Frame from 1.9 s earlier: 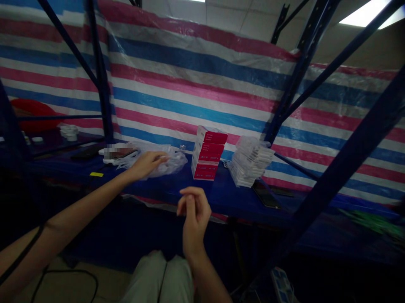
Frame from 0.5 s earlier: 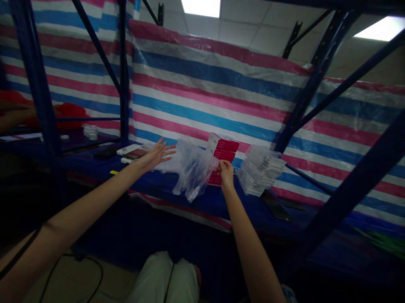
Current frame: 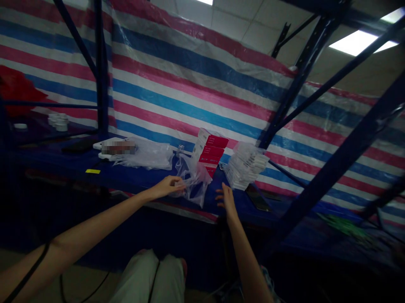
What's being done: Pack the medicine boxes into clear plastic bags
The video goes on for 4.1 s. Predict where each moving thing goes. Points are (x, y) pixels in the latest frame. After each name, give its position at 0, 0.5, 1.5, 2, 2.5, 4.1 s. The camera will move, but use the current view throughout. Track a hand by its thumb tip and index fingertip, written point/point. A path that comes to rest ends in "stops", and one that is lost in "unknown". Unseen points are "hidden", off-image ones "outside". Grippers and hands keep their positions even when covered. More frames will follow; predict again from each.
clear plastic bag: (193, 179) (192, 182) (190, 198) (174, 192) (152, 149) (149, 151)
left hand: (187, 189)/(186, 190) (184, 193)/(187, 199) (179, 215)/(174, 192) (150, 168)/(152, 154) (134, 152)/(126, 144) (129, 125)/(132, 127)
right hand: (221, 184)/(220, 187) (205, 201)/(205, 203) (199, 218)/(198, 209) (200, 191)/(189, 190) (170, 146)/(170, 141) (170, 143)/(169, 142)

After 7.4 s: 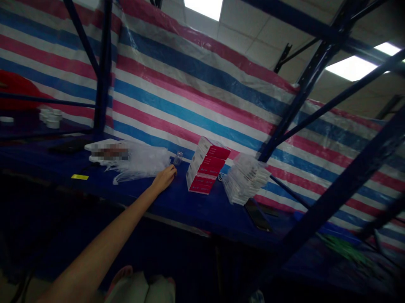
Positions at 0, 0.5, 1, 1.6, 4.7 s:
clear plastic bag: (249, 171) (249, 171) (249, 171) (249, 171) (215, 202)
stack of white and blue medicine boxes: (251, 173) (251, 173) (251, 173) (251, 173) (217, 203)

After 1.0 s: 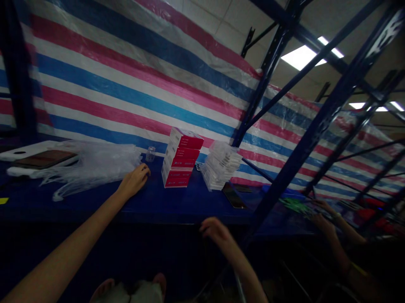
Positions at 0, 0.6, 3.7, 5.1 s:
clear plastic bag: (223, 157) (223, 157) (189, 195) (125, 189)
stack of white and blue medicine boxes: (225, 160) (225, 160) (193, 195) (117, 196)
left hand: (145, 174)/(149, 175) (146, 174)/(149, 176) (132, 174)/(139, 177) (130, 174)/(129, 173)
right hand: (212, 221)/(207, 217) (224, 191)/(233, 189) (203, 199)/(199, 171) (142, 178)/(142, 173)

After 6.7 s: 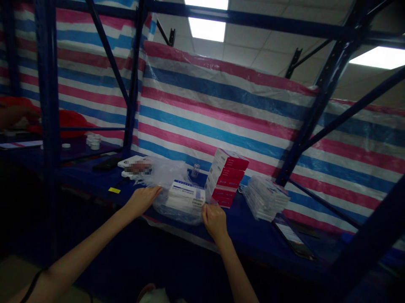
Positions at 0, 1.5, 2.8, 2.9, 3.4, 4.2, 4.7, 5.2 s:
clear plastic bag: (180, 206) (181, 206) (180, 208) (182, 208) (178, 211) (184, 210) (180, 210) (185, 227)
stack of white and blue medicine boxes: (186, 199) (185, 201) (184, 201) (187, 198) (196, 185) (259, 221) stops
left hand: (161, 192)/(160, 191) (162, 192)/(169, 186) (168, 191)/(167, 182) (167, 194)/(167, 184) (170, 191)/(171, 187) (194, 205)/(193, 207) (195, 194)/(189, 195) (196, 193)/(198, 187)
right hand: (205, 206)/(205, 212) (203, 217)/(205, 196) (182, 206)/(183, 176) (182, 204)/(186, 175) (198, 196)/(206, 165) (241, 219)/(238, 203) (208, 210)/(205, 202) (201, 198)/(201, 198)

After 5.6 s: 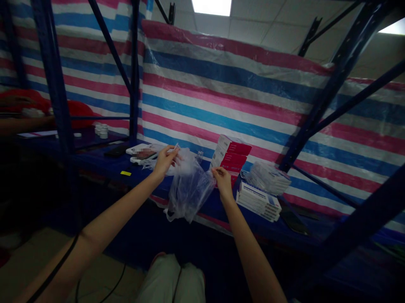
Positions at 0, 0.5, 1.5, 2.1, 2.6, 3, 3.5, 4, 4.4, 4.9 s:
clear plastic bag: (189, 187) (182, 176) (178, 180) (192, 175) (176, 154) (174, 158) stops
left hand: (181, 147)/(180, 148) (175, 185)/(175, 185) (182, 178)/(184, 171) (164, 148)/(166, 146) (168, 122)/(169, 117) (168, 153)/(167, 154) (173, 150)/(173, 155) (173, 155)/(174, 156) (162, 157)/(161, 157) (159, 146)/(157, 141)

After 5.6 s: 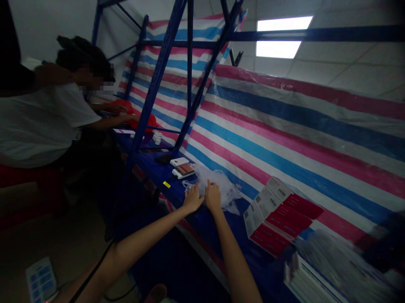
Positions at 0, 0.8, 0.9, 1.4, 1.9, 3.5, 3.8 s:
clear plastic bag: (215, 187) (209, 185) (213, 187) (213, 184) (214, 188) (223, 187) (223, 187)
bagged bundle of white medicine boxes: (339, 265) (339, 265) (339, 265) (339, 265) (339, 265) (331, 260) (335, 258)
left hand: (203, 196)/(199, 184) (194, 179)/(193, 175) (193, 177)/(194, 174) (200, 182)/(201, 180) (213, 207)/(215, 192) (224, 208)/(234, 202) (223, 202)/(230, 200)
right hand: (207, 188)/(208, 180) (222, 193)/(221, 184) (237, 199)/(239, 191) (226, 199)/(222, 188) (228, 206)/(223, 193) (327, 246)/(349, 244) (345, 253)/(373, 246)

